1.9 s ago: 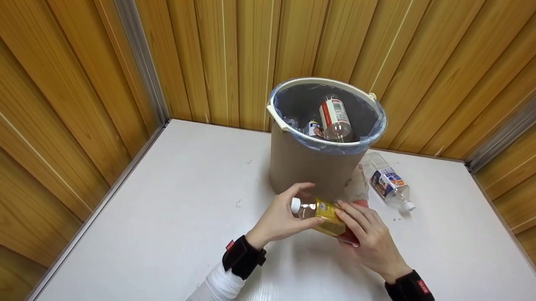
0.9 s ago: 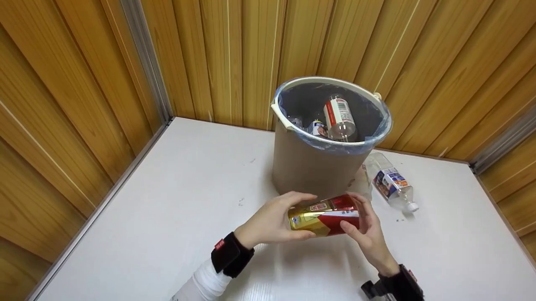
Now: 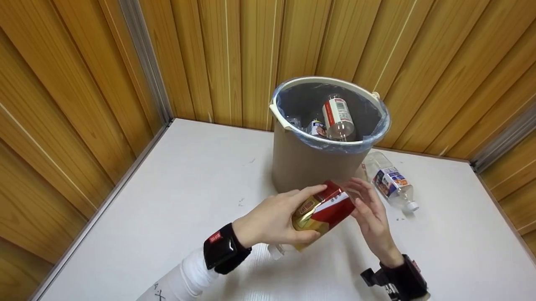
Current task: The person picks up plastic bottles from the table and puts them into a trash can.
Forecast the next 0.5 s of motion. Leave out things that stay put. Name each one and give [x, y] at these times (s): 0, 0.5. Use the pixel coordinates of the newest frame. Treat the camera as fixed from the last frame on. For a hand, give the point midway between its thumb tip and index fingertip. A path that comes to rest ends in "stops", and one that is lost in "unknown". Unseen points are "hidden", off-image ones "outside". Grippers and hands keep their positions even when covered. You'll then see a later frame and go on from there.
bottle with red and gold label: [313, 216] [324, 146]
left hand: [327, 212] [332, 140]
right hand: [359, 192] [373, 171]

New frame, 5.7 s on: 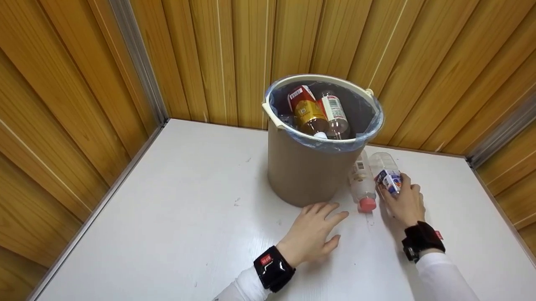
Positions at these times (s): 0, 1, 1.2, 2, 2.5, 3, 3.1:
clear bottle with blue label and white cap: [389, 179] [401, 165] [399, 171] [334, 199] [324, 200] [336, 187] [343, 175]
left hand: [348, 227] [344, 211] [341, 204] [321, 178] [311, 173] [299, 159] [297, 155]
right hand: [398, 184] [411, 176] [410, 183] [353, 210] [339, 209] [353, 186] [358, 178]

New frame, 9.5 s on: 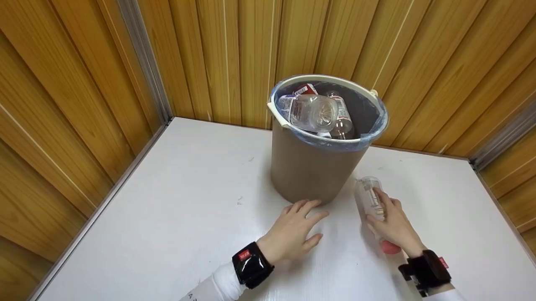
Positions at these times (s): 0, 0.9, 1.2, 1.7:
whitish bottle with pink cap: [375, 211] [383, 197] [392, 179] [412, 130]
left hand: [329, 226] [321, 202] [317, 188] [305, 155]
right hand: [375, 204] [399, 190] [413, 174] [435, 128]

